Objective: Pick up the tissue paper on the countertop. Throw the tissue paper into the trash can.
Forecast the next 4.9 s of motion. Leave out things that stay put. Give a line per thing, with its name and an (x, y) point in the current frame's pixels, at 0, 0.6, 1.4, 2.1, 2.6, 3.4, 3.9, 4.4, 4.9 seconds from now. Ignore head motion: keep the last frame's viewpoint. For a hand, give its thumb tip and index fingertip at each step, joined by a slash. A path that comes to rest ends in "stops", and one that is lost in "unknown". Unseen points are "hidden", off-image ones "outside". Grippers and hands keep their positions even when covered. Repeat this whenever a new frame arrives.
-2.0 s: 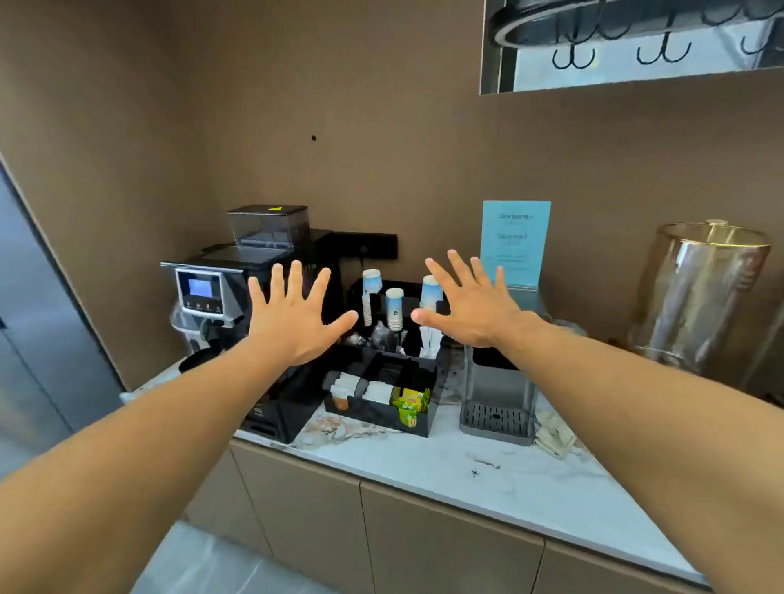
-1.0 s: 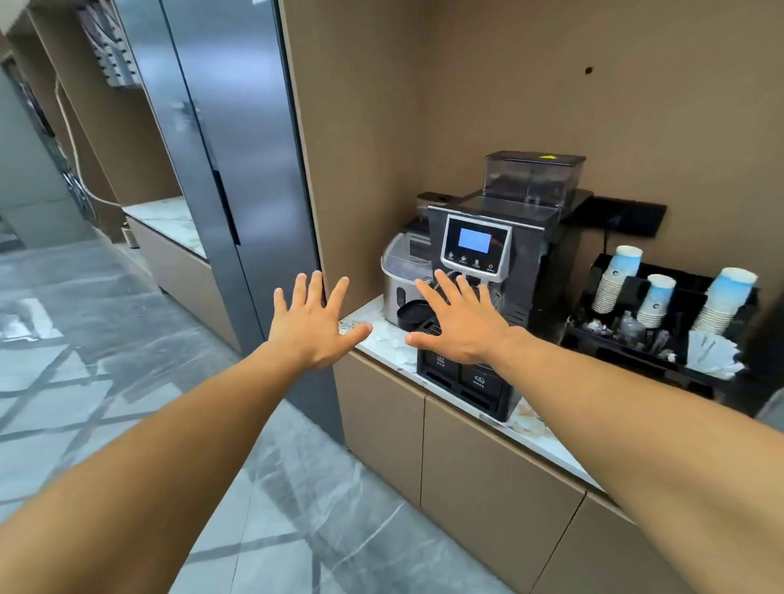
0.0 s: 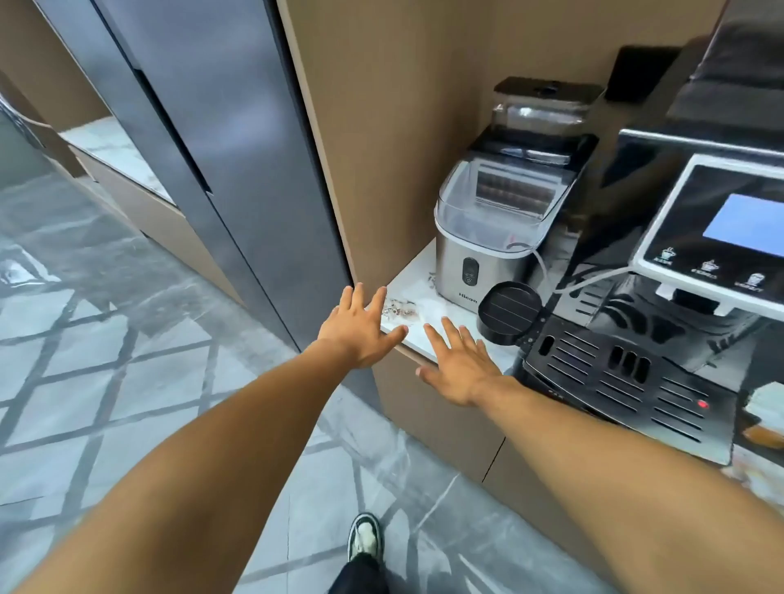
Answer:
crumpled white tissue: hidden (433, 308) (438, 330) (456, 362) (568, 524) outside outside outside outside
crumpled white tissue: hidden (458, 324) (457, 345) (465, 393) (572, 574) outside outside outside outside
left hand: (405, 324)/(380, 285) (430, 312)/(432, 293) (422, 321)/(435, 321) (439, 357)/(450, 360) (543, 511)/(560, 513) outside outside outside outside
right hand: (420, 368)/(430, 322) (450, 339)/(470, 328) (472, 359)/(473, 350) (482, 399)/(481, 393) (588, 591)/(587, 571) outside outside outside outside

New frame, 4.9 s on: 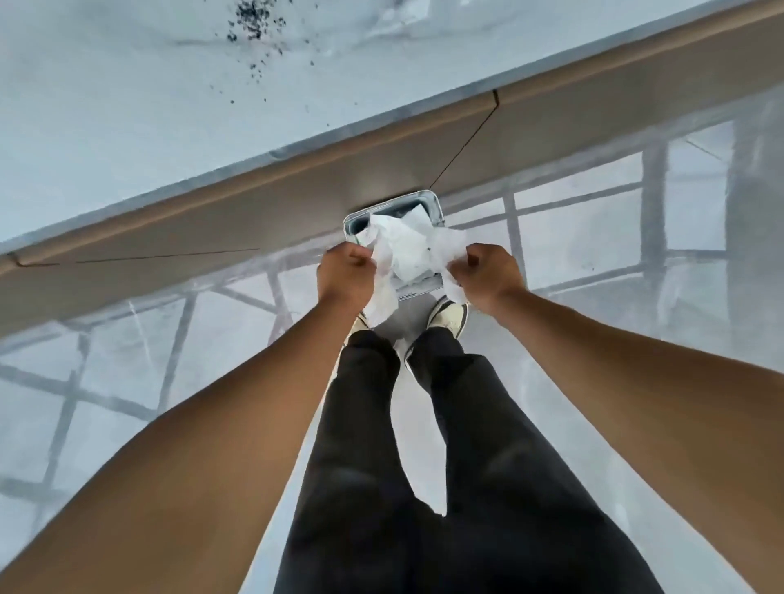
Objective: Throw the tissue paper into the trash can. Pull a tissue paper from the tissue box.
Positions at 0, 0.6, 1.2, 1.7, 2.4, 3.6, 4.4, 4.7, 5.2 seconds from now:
crumpled white tissue: (380, 276) (384, 258) hidden hidden hidden hidden hidden hidden hidden
crumpled white tissue: (448, 257) (412, 250) hidden hidden hidden hidden hidden hidden hidden
left hand: (368, 263)/(376, 256) (375, 250)/(380, 245) (371, 239)/(363, 234) (385, 210)/(370, 184) unknown
right hand: (459, 264)/(468, 279) (423, 249)/(422, 252) (403, 248)/(417, 227) (415, 195)/(443, 160) unknown

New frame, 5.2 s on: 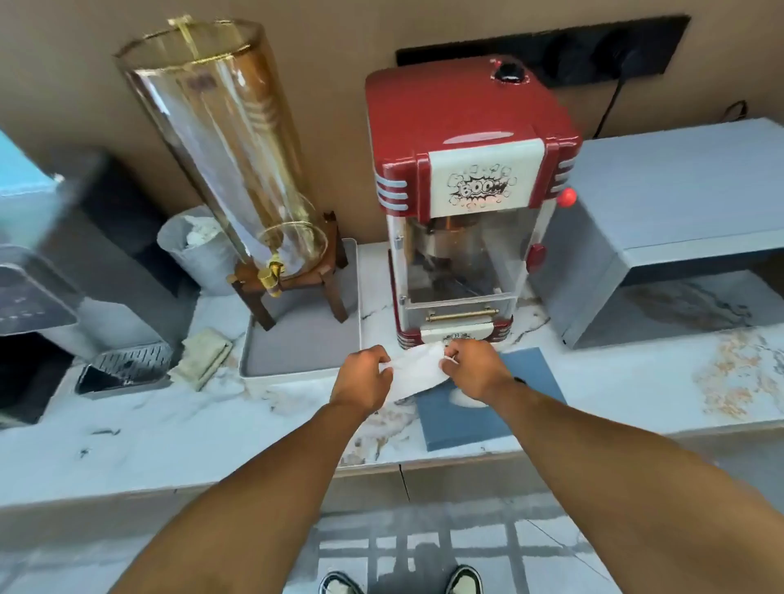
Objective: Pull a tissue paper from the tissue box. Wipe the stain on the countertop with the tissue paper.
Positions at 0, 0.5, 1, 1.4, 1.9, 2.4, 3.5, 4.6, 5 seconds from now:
flat white tissue sheet: (416, 370) (215, 425) (141, 455) (118, 454) (119, 457) (106, 460) (127, 422) (78, 446) (60, 436)
left hand: (382, 364)/(382, 363) (182, 436)/(185, 431) (101, 473)/(106, 467) (87, 477)/(88, 480) (67, 458)/(55, 468) (32, 450)/(46, 431) stops
right hand: (439, 361)/(441, 366) (236, 408)/(240, 412) (155, 431)/(161, 423) (132, 424)/(129, 423) (136, 426)/(137, 406) (103, 445)/(122, 426) (119, 436)/(127, 428) (86, 454)/(75, 456) (85, 436)/(55, 448)

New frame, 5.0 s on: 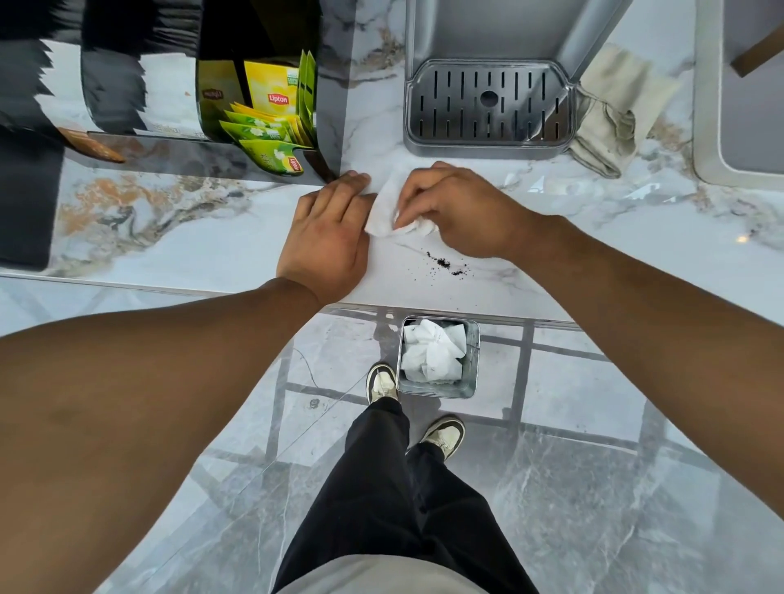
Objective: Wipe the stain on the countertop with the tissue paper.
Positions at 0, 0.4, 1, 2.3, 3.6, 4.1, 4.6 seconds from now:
flat white tissue sheet: (392, 211) (419, 240) (411, 282) (470, 200) (499, 250) (512, 211) (438, 301)
right hand: (437, 219)/(398, 231) (460, 222)/(431, 252) (451, 251)/(420, 288) (504, 236)/(468, 211) (504, 285)/(489, 260) (525, 251)/(500, 227) (481, 301)/(453, 314)

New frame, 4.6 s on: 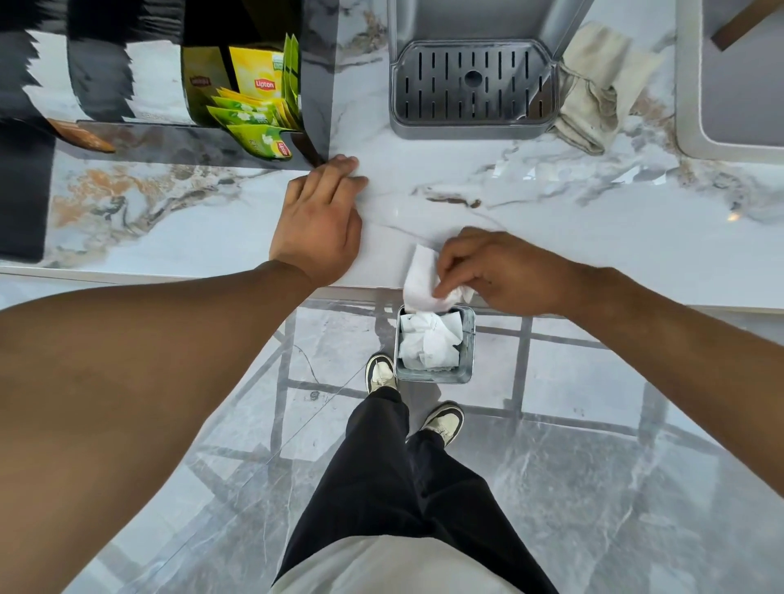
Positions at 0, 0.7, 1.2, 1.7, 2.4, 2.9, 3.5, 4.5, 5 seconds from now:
flat white tissue sheet: (429, 280) (426, 278) (451, 271) (429, 293) (428, 283) (394, 297) (401, 293) (388, 209) (398, 229)
left hand: (349, 209)/(358, 185) (349, 211)/(357, 186) (350, 208)/(358, 186) (350, 206)/(358, 184) (350, 207)/(358, 185) (348, 210)/(356, 185) (350, 210)/(357, 188) (348, 215)/(360, 207) (382, 228)/(388, 223)
right hand: (471, 279)/(443, 293) (464, 288)/(437, 293) (491, 290)/(462, 287) (466, 300)/(439, 304) (464, 289)/(434, 287) (446, 296)/(411, 312) (458, 306)/(417, 305) (432, 227)/(403, 227) (435, 245)/(439, 202)

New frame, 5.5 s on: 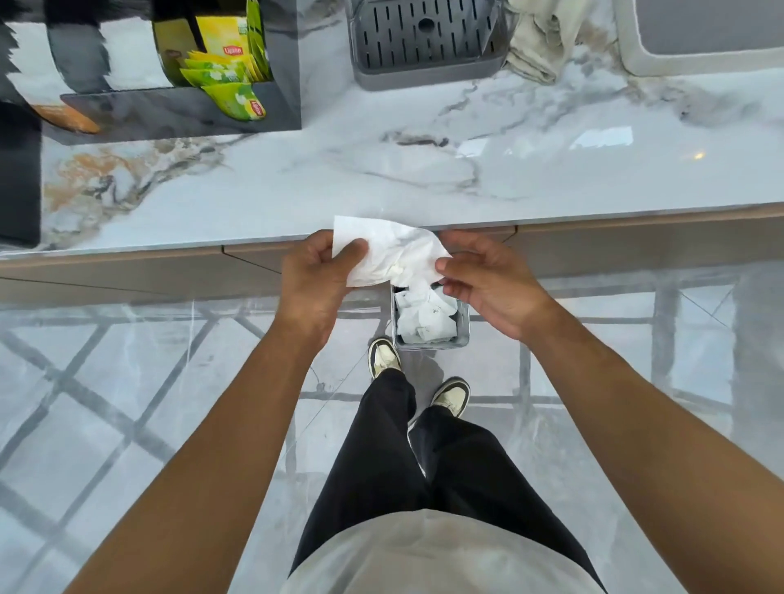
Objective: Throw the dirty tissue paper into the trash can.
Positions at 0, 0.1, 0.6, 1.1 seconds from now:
flat white tissue sheet: (390, 252) (399, 271) (430, 316) (434, 313)
left hand: (362, 248)/(365, 241) (369, 265)/(372, 268) (389, 302)/(381, 325) (400, 301)/(398, 317)
right hand: (436, 268)/(438, 240) (445, 284)/(446, 257) (473, 306)/(475, 291) (465, 303)/(466, 290)

